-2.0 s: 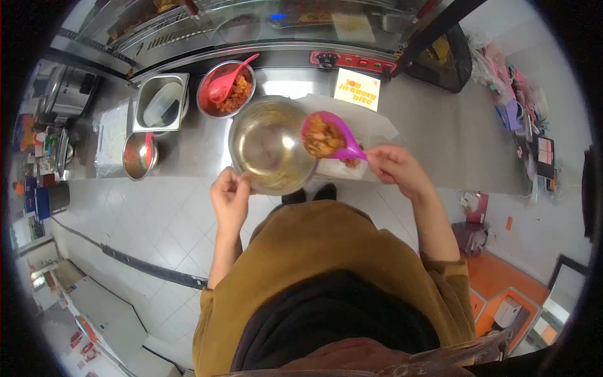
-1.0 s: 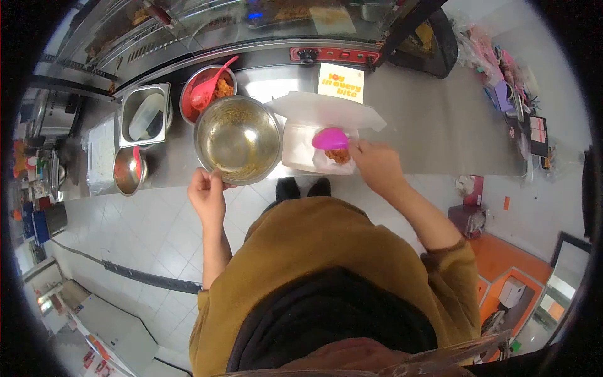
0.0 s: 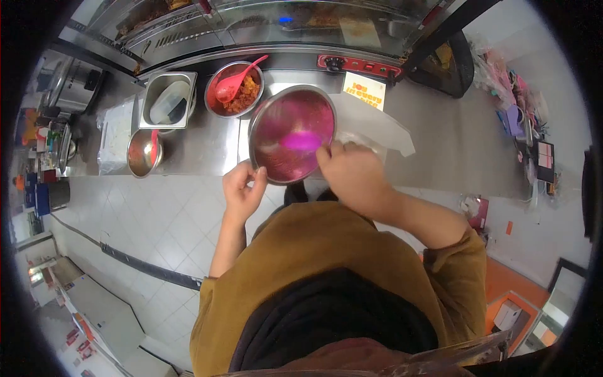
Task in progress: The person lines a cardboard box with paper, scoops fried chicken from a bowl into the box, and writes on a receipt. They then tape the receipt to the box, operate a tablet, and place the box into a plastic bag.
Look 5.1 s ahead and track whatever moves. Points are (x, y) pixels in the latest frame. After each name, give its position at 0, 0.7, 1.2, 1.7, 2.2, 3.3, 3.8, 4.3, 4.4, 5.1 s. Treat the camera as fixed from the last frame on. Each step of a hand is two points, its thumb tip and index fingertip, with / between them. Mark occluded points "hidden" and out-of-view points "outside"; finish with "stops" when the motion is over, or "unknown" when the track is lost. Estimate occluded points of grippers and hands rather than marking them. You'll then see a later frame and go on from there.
steel bowl with yellowish sauce residue: (292, 135) (305, 134) (300, 130) (260, 142) (210, 154) (350, 161) (434, 176) (437, 142) stops
magenta plastic spoon: (304, 142) (301, 150) (312, 138) (376, 146) (378, 164) (353, 152) (433, 180) (431, 148) stops
white cardboard takeaway box: (367, 132) (367, 132) (367, 132) (367, 132) (367, 132) (367, 132) (368, 144) (356, 144) (358, 144) (352, 139)
left hand: (263, 166)/(253, 179) (277, 165)/(268, 176) (269, 159)/(261, 173) (234, 166)/(232, 177) (206, 182)/(210, 190) (310, 170)/(308, 174) (358, 161)/(352, 158) (341, 150)/(342, 144) (343, 151)/(347, 146) (363, 143)/(363, 142)
right hand: (338, 166)/(329, 148) (335, 161)/(336, 162) (348, 151)/(349, 147) (399, 171)/(398, 161) (398, 184)/(398, 175) (400, 174)/(394, 160) (446, 204)/(452, 194) (407, 174)/(412, 168) (388, 173)/(387, 162) (379, 163)/(378, 147)

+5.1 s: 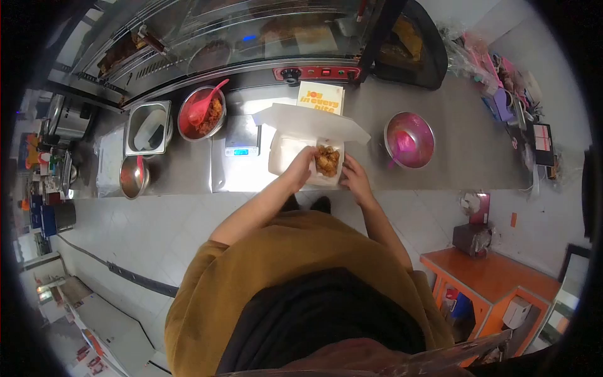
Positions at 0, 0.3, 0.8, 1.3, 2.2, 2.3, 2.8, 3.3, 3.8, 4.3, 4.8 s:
steel bowl with red sauce: (202, 113) (202, 113) (202, 113) (202, 113) (189, 147) (187, 152) (196, 161) (222, 153) (216, 146) (219, 146) (220, 150)
red plastic spoon: (203, 107) (203, 107) (203, 107) (203, 107) (210, 135) (214, 144) (219, 157) (250, 146) (307, 149) (303, 139) (302, 140)
white paper liner: (326, 164) (324, 163) (324, 163) (310, 164) (312, 158) stops
golden fried chicken pieces: (327, 160) (325, 159) (326, 159) (313, 161) stops
red sauced fried chicken pieces: (210, 117) (210, 117) (210, 117) (210, 117) (189, 153) (186, 159) (195, 166) (225, 158) (221, 151) (224, 151) (226, 154)
left hand: (318, 151)/(324, 149) (304, 142)/(306, 146) (303, 143)/(307, 144) (250, 138)/(247, 126) (185, 168)/(178, 170) (181, 172)/(175, 173) (186, 184)/(179, 179) (205, 177)/(197, 174) (201, 170)/(194, 168) stops
right hand: (344, 169)/(343, 152) (349, 164)/(348, 152) (351, 157)/(347, 149) (303, 137)/(297, 128) (214, 133)/(217, 131) (217, 141)/(221, 140) (223, 159)/(222, 153) (259, 156)/(258, 148) (320, 163)/(321, 156) (314, 156)/(317, 146) (317, 158)/(319, 149)

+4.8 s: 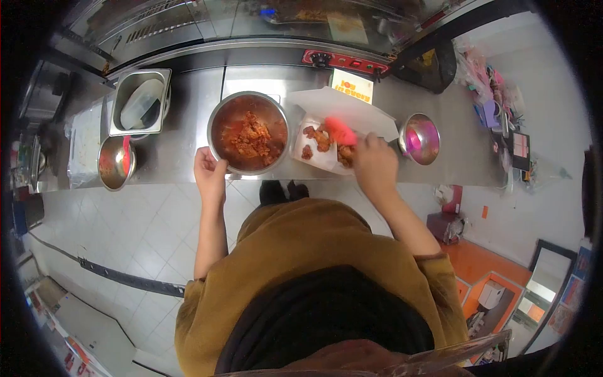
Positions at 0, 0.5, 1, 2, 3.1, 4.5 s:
steel bowl with red sauce: (249, 133) (282, 143) (277, 137) (239, 137) (238, 137) (274, 131)
red plastic spoon: (341, 131) (276, 152) (287, 153) (340, 143) (340, 142) (273, 150)
red sauced fried chicken pieces: (252, 139) (280, 156) (268, 157) (323, 141) (315, 147) (315, 147)
left hand: (224, 160)/(217, 155) (247, 164)/(240, 155) (252, 160)/(245, 153) (217, 164)/(209, 160) (215, 164)/(207, 159) (238, 159)/(230, 150)
right hand: (362, 152)/(364, 144) (307, 164)/(306, 155) (314, 162)/(308, 155) (358, 157)/(356, 152) (358, 157)/(358, 149) (307, 159)/(301, 142)

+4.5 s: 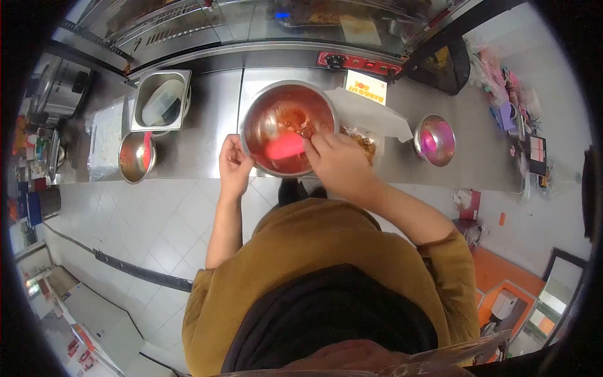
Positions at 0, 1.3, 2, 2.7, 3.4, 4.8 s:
steel bowl with red sauce: (288, 128) (315, 127) (274, 135) (261, 132) (303, 137) (321, 125)
red plastic spoon: (287, 146) (319, 155) (354, 131) (351, 143) (329, 116) (326, 134)
left hand: (254, 155)/(246, 146) (291, 144)/(287, 135) (254, 164)/(248, 156) (244, 159)/(235, 153) (267, 160)/(262, 151) (292, 157)/(283, 148)
right hand: (319, 155)/(313, 138) (341, 170)/(337, 159) (375, 152)/(370, 145) (368, 162)/(370, 152) (351, 139)/(352, 125) (358, 156)/(352, 135)

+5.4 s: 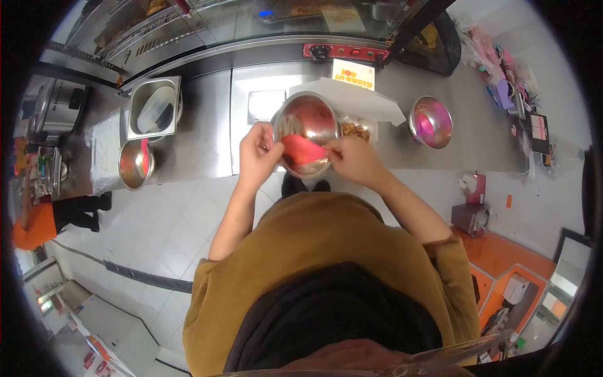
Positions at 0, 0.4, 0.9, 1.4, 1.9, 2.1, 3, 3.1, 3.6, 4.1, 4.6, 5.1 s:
steel bowl with yellowish sauce residue: (431, 123) (431, 123) (431, 123) (431, 123) (431, 123) (431, 123) (431, 123) (431, 123) (431, 123) (432, 122) (444, 122) (216, 162)
magenta plastic spoon: (425, 125) (425, 125) (425, 125) (425, 125) (425, 125) (425, 125) (425, 125) (425, 125) (425, 125) (427, 126) (437, 127) (216, 172)
steel bowl with red sauce: (304, 135) (299, 133) (241, 134) (243, 136) (257, 136) (276, 139) (244, 141) (249, 143) (222, 143) (207, 102) (204, 92) (204, 92)
red plastic spoon: (304, 150) (304, 127) (346, 137) (328, 127) (341, 116) (296, 118) (339, 136) (346, 131) (231, 144) (209, 95) stops
left hand: (280, 144)/(275, 137) (274, 157)/(269, 150) (220, 159)/(213, 156) (222, 161)/(216, 159) (232, 163)/(224, 160) (246, 163)/(241, 159) (221, 167)/(215, 165) (225, 168)/(219, 166) (200, 172)/(196, 167) (201, 137)/(201, 132) (214, 161)/(213, 151) (194, 195)/(195, 180)
right hand: (329, 153)/(327, 149) (331, 138)/(322, 138) (366, 149)/(364, 142) (354, 141)/(352, 130) (360, 138)/(359, 128) (324, 134)/(324, 123) (360, 154)/(359, 143) (360, 150)/(361, 139) (314, 162)/(313, 140) (436, 147)/(430, 144) (460, 155)/(459, 150) (251, 151)/(248, 149)

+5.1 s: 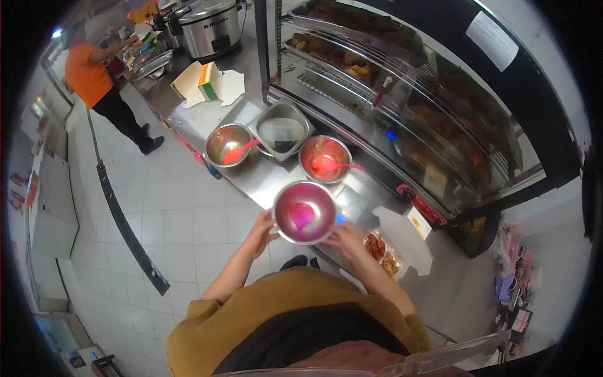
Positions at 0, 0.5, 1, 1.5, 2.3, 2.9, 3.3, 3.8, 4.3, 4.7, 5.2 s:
steel bowl with yellowish sauce residue: (304, 212) (281, 189) stops
magenta plastic spoon: (301, 219) (274, 204) stops
white cardboard takeaway box: (393, 249) (393, 249) (393, 249) (387, 255) (444, 272) stops
white paper liner: (390, 265) (390, 265) (390, 265) (391, 267) (457, 279) stops
golden fried chicken pieces: (390, 265) (390, 265) (390, 265) (390, 266) (456, 279) stops
red sauced fried chicken pieces: (374, 247) (374, 247) (374, 247) (372, 249) (430, 270) stops
white printed receipt: (492, 41) (492, 41) outside (368, 171) (471, 303) (456, 299) stops
blue pen: hidden hidden hidden hidden (506, 289) (491, 292) (478, 309) (471, 308) stops
left hand: (274, 219)/(276, 209) (256, 188)/(239, 164) outside (369, 191)/(376, 183) (470, 313)/(481, 303) (451, 313)/(460, 293) (450, 312)/(460, 291) (447, 312)/(458, 290) (450, 313)/(458, 289) (445, 311)/(458, 290) (446, 309)/(459, 290)
right hand: (331, 226)/(328, 223) (353, 265)/(343, 263) (378, 322)/(370, 322) (394, 281)/(393, 278) (467, 287)/(469, 284) (488, 291)/(490, 285) (462, 305)/(461, 302) (456, 306)/(457, 305) (459, 309)/(461, 308) (454, 307)/(455, 306) (453, 308)/(454, 307)

